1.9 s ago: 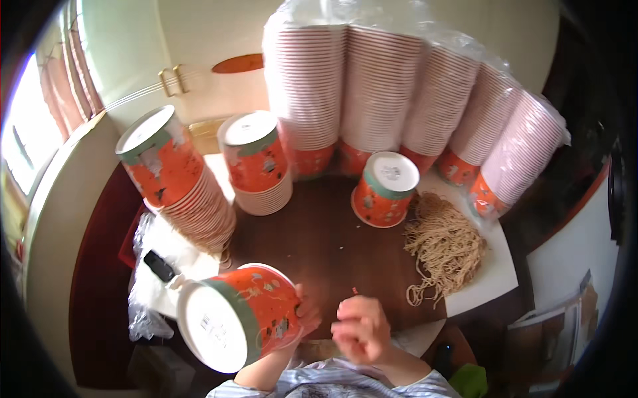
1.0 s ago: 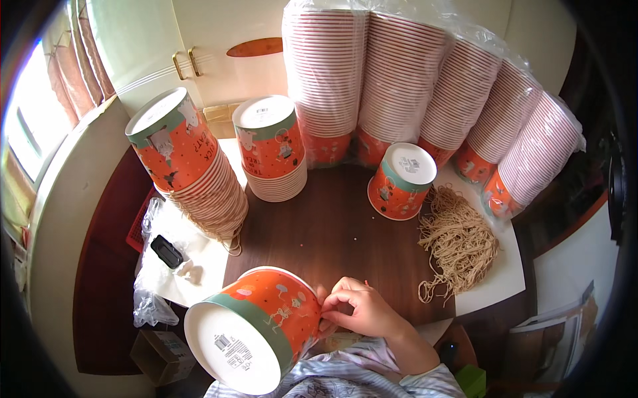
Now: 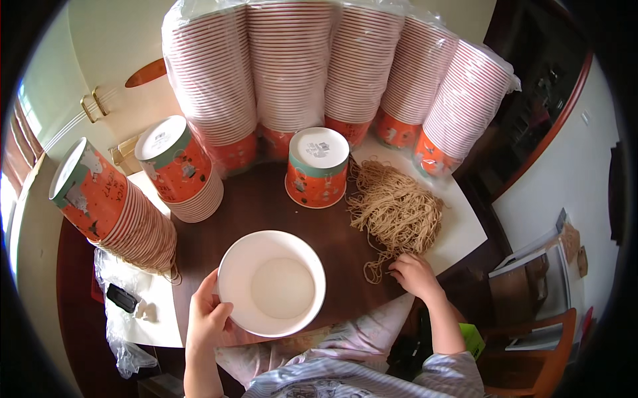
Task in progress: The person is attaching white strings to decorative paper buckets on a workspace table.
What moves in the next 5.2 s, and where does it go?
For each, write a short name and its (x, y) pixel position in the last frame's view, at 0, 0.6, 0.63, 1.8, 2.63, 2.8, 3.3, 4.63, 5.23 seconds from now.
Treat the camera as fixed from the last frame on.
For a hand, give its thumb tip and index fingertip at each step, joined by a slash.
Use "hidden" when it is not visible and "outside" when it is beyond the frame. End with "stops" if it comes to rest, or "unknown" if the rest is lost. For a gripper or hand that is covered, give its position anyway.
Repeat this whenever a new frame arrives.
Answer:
orange paper bucket with white interior: (272, 284) (279, 287) stops
piece of beige string: (377, 269) (432, 183) (448, 173) (251, 298) (254, 294) (253, 296) (253, 298) stops
left hand: (228, 306)/(224, 270) (236, 299)/(234, 279) (233, 299)/(234, 280) (251, 313)/(248, 298) (251, 314)/(247, 299) (251, 314)/(247, 299) (253, 315)/(248, 300) (200, 310)/(204, 311) (246, 298)/(252, 292)
right hand: (394, 273)/(393, 268) (474, 135)/(460, 133) (490, 122)/(473, 119) (257, 302)/(255, 297) (258, 298)/(258, 296) (258, 298)/(259, 296) (253, 300)/(256, 297) (273, 307)/(267, 294) (258, 299)/(249, 297)

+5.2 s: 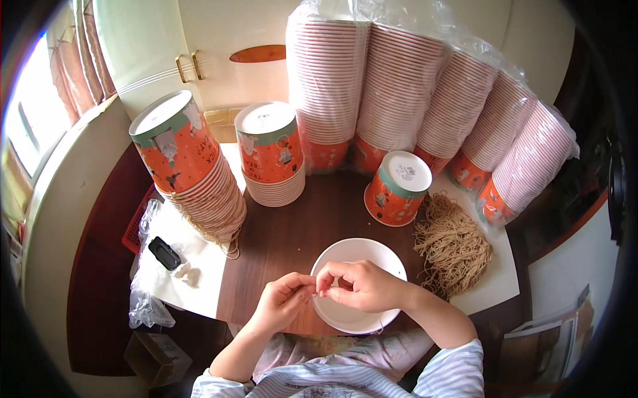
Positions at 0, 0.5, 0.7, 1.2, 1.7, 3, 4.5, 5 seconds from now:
piece of beige string: (317, 293) (322, 285) (324, 288) (341, 277) (342, 275) (340, 289) stops
left hand: (310, 288)/(317, 284) (312, 291)/(321, 290) (313, 290)/(323, 287) (333, 279)/(342, 275) (330, 276)/(336, 280) (327, 288)/(328, 276) (336, 288)/(335, 277) (332, 289)/(323, 273)
right hand: (329, 291)/(321, 286) (330, 293)/(327, 289) (320, 301)/(324, 288) (341, 283)/(342, 274) (346, 283)/(351, 279) (344, 286)/(345, 282) (343, 288)/(343, 282) (344, 283)/(344, 279)

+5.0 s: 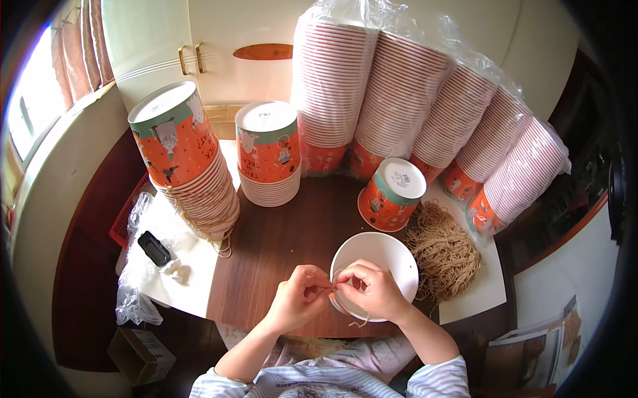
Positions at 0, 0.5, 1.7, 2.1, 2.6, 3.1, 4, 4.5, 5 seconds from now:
left hand: (327, 291)/(319, 275) (326, 288)/(320, 269) (329, 285)/(328, 284) (326, 294)/(330, 292) (326, 294)/(332, 290) (326, 293)/(328, 285) (324, 291)/(322, 284) (328, 295)/(326, 297) (328, 295)/(324, 293)
right hand: (341, 285)/(341, 281) (340, 292)/(340, 285) (345, 281)/(345, 279) (345, 286)/(345, 283) (345, 287)/(346, 284) (340, 287)/(345, 284) (343, 293)/(341, 290) (341, 299)/(337, 294) (336, 292)/(335, 287)

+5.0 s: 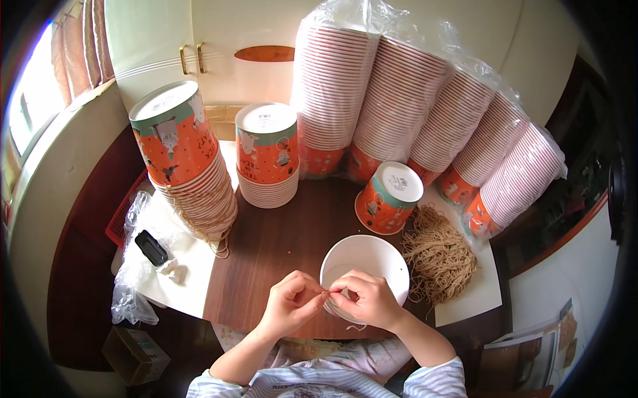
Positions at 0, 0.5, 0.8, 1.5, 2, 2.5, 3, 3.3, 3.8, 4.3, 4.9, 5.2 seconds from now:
piece of beige string: (330, 296) (329, 298) (329, 294) (330, 292) (336, 291) (338, 285) (328, 288) stops
left hand: (325, 297)/(321, 294) (323, 296)/(320, 292) (306, 290)/(304, 284) (312, 291)/(313, 292) (325, 273)/(326, 271) (332, 288)/(332, 287) (321, 303)/(326, 298) (320, 302)/(324, 297) (326, 300)/(316, 276) (326, 301)/(327, 293) (319, 308)/(323, 301) (320, 292)/(323, 282)
right hand: (333, 293)/(333, 289) (336, 296)/(336, 294) (338, 296)/(340, 291) (342, 293)/(346, 282) (350, 295)/(345, 284) (353, 285)/(345, 284) (334, 304)/(328, 296) (335, 303)/(330, 297) (335, 299)/(336, 293) stops

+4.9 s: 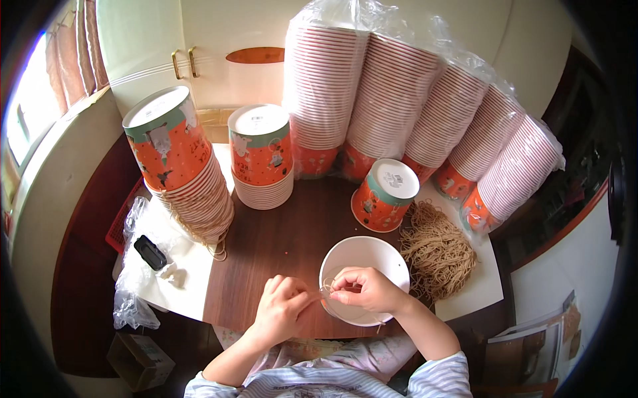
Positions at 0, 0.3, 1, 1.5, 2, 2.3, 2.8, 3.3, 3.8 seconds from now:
piece of beige string: (327, 288) (326, 286) (329, 285) (332, 301) (335, 300) (333, 300) (329, 298) (322, 295) (326, 309)
left hand: (317, 307)/(320, 300) (317, 291)/(320, 282) (324, 295)/(324, 286) (323, 307)/(328, 279) (319, 303)/(323, 281) (320, 303)/(326, 281) (316, 305)/(323, 295) (299, 289)/(299, 291) (315, 323)/(322, 311)
right hand: (333, 299)/(332, 296) (334, 296)/(330, 293) (334, 294)/(334, 288) (334, 296)/(335, 293) (348, 302)/(345, 275) (333, 309)/(335, 294) (336, 296)/(338, 291) (335, 297)/(335, 293) (334, 304)/(338, 300)

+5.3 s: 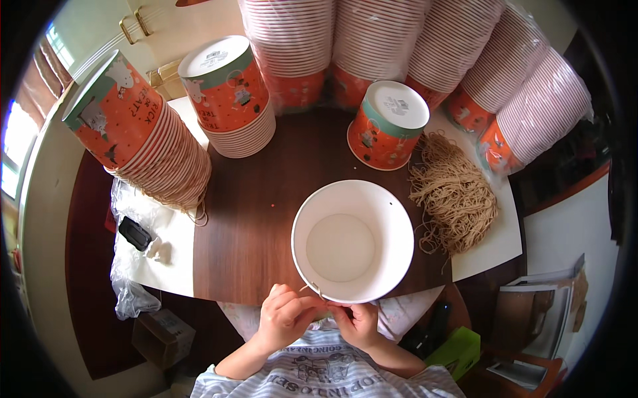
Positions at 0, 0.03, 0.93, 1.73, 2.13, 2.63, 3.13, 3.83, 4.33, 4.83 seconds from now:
orange paper bucket with white interior: (351, 242) (351, 242) (351, 242) (351, 242) (351, 242) (351, 242) (346, 243) (349, 240) (360, 242) (370, 233)
piece of beige string: (317, 293) (317, 293) (316, 295) (318, 300) (317, 305) (319, 302) (316, 309) (342, 293) (382, 307) (436, 258)
left hand: (320, 308)/(320, 302) (319, 307)/(320, 302) (317, 312)/(318, 306) (312, 311)/(314, 306) (313, 319)/(312, 312) (312, 304)/(318, 304) (310, 288)/(317, 286) (285, 237)/(298, 217) (313, 295)/(326, 283) (359, 323)/(365, 304)
right hand: (329, 306)/(329, 298) (329, 306)/(329, 298) (330, 308)/(328, 304) (321, 328)/(318, 322) (315, 323)/(315, 317) (310, 327)/(309, 324) (321, 329)/(320, 327) (350, 325)/(351, 314) (391, 341)/(392, 349) (453, 261)/(443, 293)

